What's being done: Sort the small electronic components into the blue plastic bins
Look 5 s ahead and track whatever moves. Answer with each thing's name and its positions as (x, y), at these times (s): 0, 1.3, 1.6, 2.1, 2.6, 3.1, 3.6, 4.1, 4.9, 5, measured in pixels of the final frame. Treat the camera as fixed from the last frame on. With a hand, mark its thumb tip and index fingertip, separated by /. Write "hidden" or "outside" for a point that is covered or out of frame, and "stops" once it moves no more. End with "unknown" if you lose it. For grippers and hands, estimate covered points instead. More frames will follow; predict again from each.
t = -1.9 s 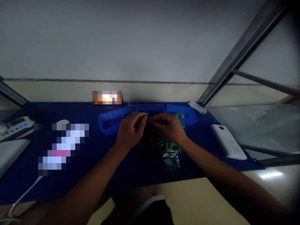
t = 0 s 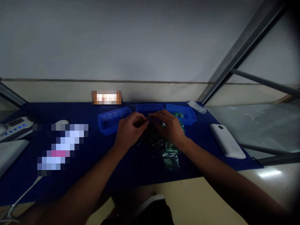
small black leaded component: (148, 118) (154, 115) (157, 113) hidden hidden hidden hidden hidden hidden hidden
small black leaded component: hidden (148, 165) hidden hidden hidden (149, 116) stops
left hand: (149, 122)/(147, 120) (147, 117)/(148, 118) (146, 115)/(146, 117) (142, 113)/(142, 116) (144, 114)/(144, 116) (149, 120)/(150, 117) (148, 121)/(150, 118) (147, 120)/(148, 117) stops
right hand: (154, 121)/(148, 116) (156, 114)/(155, 116) (158, 114)/(158, 117) (155, 135)/(151, 135) (152, 158)/(147, 163) (156, 120)/(148, 116) (154, 122)/(148, 116) (153, 122)/(150, 119) (153, 121)/(149, 115) (153, 122)/(148, 117)

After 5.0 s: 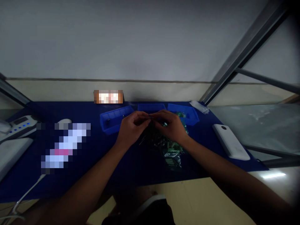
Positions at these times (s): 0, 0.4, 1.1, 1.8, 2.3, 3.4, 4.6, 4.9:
green circuit board in clear bag: (172, 161) (172, 161) (172, 161) (172, 161) (172, 161) (172, 161) (150, 117) (151, 117)
left hand: (150, 120)/(149, 117) (152, 120)/(153, 118) (148, 124)/(149, 117) (150, 120)/(147, 115) (149, 122)/(148, 111) (136, 118)/(144, 117) (150, 115)/(151, 116) (149, 116)/(149, 114)
right hand: (155, 121)/(150, 116) (157, 122)/(152, 119) (153, 121)/(151, 119) (154, 120)/(154, 117) (155, 122)/(152, 115) (163, 127)/(158, 126) (157, 124)/(151, 122) (153, 124)/(156, 112)

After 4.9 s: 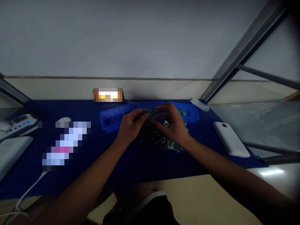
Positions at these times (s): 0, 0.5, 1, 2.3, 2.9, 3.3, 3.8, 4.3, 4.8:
green circuit board in clear bag: (151, 115) (154, 115) (150, 115) (154, 113) (156, 112) (183, 97) hidden hidden hidden
green circuit board in clear bag: hidden hidden hidden hidden hidden (170, 128) (170, 128) (170, 126) (155, 117)
left hand: (149, 114)/(149, 112) (151, 115)/(147, 106) (151, 116)/(153, 112) (157, 121)/(156, 112) (153, 117)/(150, 108) (148, 114)/(146, 107) (149, 114)/(149, 109) (149, 114)/(150, 111) (157, 122)/(155, 117)
right hand: (154, 122)/(156, 109) (155, 118)/(158, 114) (156, 119)/(155, 113) (157, 120)/(156, 115) (157, 118)/(157, 107) (186, 99)/(184, 91) (171, 113)/(169, 112) (170, 124)/(164, 124) (161, 113)/(161, 110)

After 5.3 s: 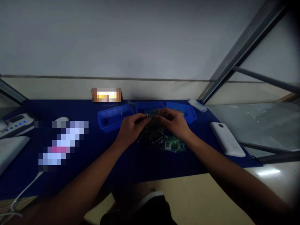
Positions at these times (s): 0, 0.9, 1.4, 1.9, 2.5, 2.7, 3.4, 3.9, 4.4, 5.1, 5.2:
green circuit board in clear bag: (151, 116) (150, 115) (151, 112) (152, 116) (183, 109) (179, 112) (179, 112) hidden hidden hidden hidden
green circuit board in clear bag: (174, 146) (174, 146) (174, 146) (174, 146) (174, 146) (174, 146) (174, 145) (167, 114) (149, 115) (147, 118) (147, 118)
left hand: (152, 119)/(151, 120) (151, 120)/(150, 114) (154, 121)/(153, 113) (151, 120)/(148, 109) (147, 115)/(146, 110) (147, 115)/(147, 111) (147, 115)/(149, 115) (148, 115)/(149, 114) (154, 120)/(152, 115) (151, 122)/(148, 114) (152, 122)/(147, 116)
right hand: (156, 117)/(155, 115) (154, 121)/(154, 111) (155, 121)/(155, 115) (155, 118)/(155, 108) (180, 104)/(181, 98) (181, 103)/(180, 98) (171, 152)/(165, 135) (165, 119)/(163, 114) (154, 119)/(152, 114) (152, 121)/(149, 116) (151, 121)/(149, 116)

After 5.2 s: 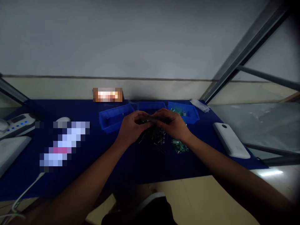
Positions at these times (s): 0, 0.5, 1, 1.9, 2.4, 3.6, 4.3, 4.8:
green circuit board in clear bag: (149, 119) (149, 119) (149, 119) (152, 115) (153, 115) (179, 110) stops
left hand: (154, 123)/(149, 116) (154, 123)/(149, 115) (153, 122)/(149, 115) (153, 119)/(150, 113) (153, 118)/(151, 116) (135, 107)/(137, 106) (146, 118)/(148, 114) (148, 122)/(154, 114)
right hand: (154, 121)/(151, 117) (153, 121)/(151, 117) (153, 122)/(150, 117) (155, 118)/(156, 112) (154, 121)/(155, 115) (155, 127)/(146, 123) (150, 125)/(144, 123) (153, 123)/(147, 120)

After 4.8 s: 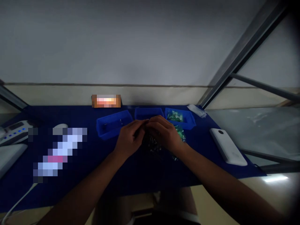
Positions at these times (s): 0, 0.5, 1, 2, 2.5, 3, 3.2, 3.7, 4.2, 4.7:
left hand: (145, 128)/(151, 121) (143, 125)/(148, 122) (145, 127)/(147, 123) (147, 125)/(151, 119) (144, 124)/(146, 118) (145, 124)/(145, 117) (147, 125)/(145, 114) (150, 127)/(151, 120) (146, 126)/(146, 122) (147, 124)/(145, 117)
right hand: (150, 129)/(144, 127) (149, 130)/(143, 127) (153, 127)/(146, 122) (154, 124)/(151, 123) (150, 127)/(145, 123) (151, 124)/(147, 123) (154, 126)/(146, 118) (153, 126)/(151, 125) (155, 126)/(146, 120) (153, 124)/(149, 123)

